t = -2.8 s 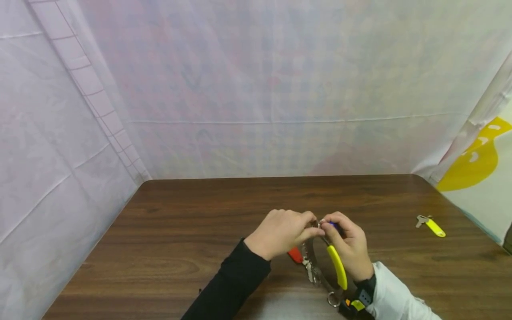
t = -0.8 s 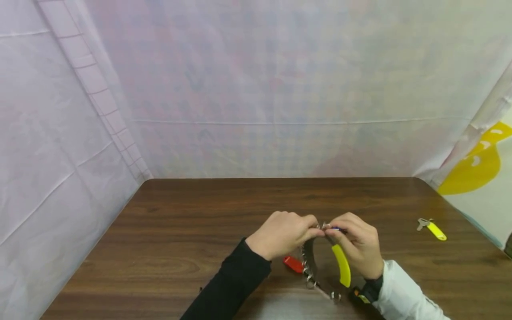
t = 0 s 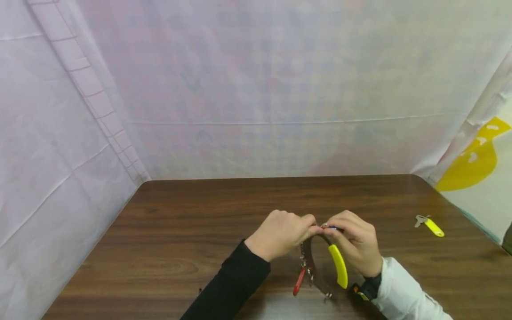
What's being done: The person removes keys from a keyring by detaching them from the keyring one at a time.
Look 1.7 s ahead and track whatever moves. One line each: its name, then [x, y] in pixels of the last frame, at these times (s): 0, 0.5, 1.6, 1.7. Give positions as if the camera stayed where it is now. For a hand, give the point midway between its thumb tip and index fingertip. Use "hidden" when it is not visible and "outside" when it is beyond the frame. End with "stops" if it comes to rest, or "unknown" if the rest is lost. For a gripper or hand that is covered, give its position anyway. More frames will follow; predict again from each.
key with blue tag: [334, 228] [345, 221] [356, 212] [360, 211]
right hand: [323, 228] [341, 215] [352, 204] [355, 202]

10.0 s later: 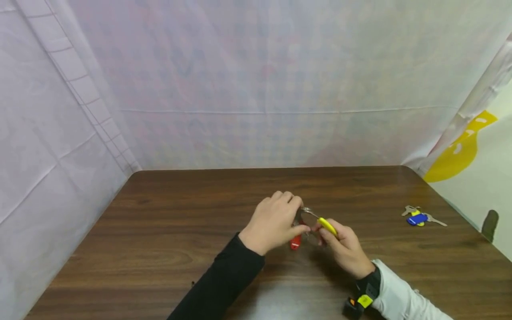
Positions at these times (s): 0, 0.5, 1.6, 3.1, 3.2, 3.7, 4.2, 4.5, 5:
large metal keyring with yellow grip and red-tagged key: [314, 224] [315, 226] [322, 204] [300, 221] [307, 221] [309, 221] [305, 224] [306, 226] [303, 235]
left hand: [303, 220] [307, 219] [308, 202] [290, 216] [305, 218] [307, 226] [301, 230] [303, 231] [311, 224]
right hand: [314, 230] [320, 224] [302, 234] [307, 231] [307, 231] [308, 228] [309, 230] [311, 229] [318, 223]

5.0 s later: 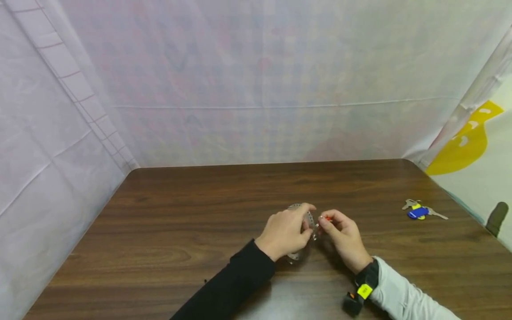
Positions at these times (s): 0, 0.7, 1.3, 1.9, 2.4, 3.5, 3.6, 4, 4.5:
large metal keyring with yellow grip and red-tagged key: [302, 231] [311, 253] [314, 251] [312, 255] [316, 256] [311, 251] [307, 262] [306, 247] [314, 243]
right hand: [317, 219] [318, 220] [318, 221] [317, 221] [320, 219] [315, 220] [312, 223] [315, 230] [320, 224]

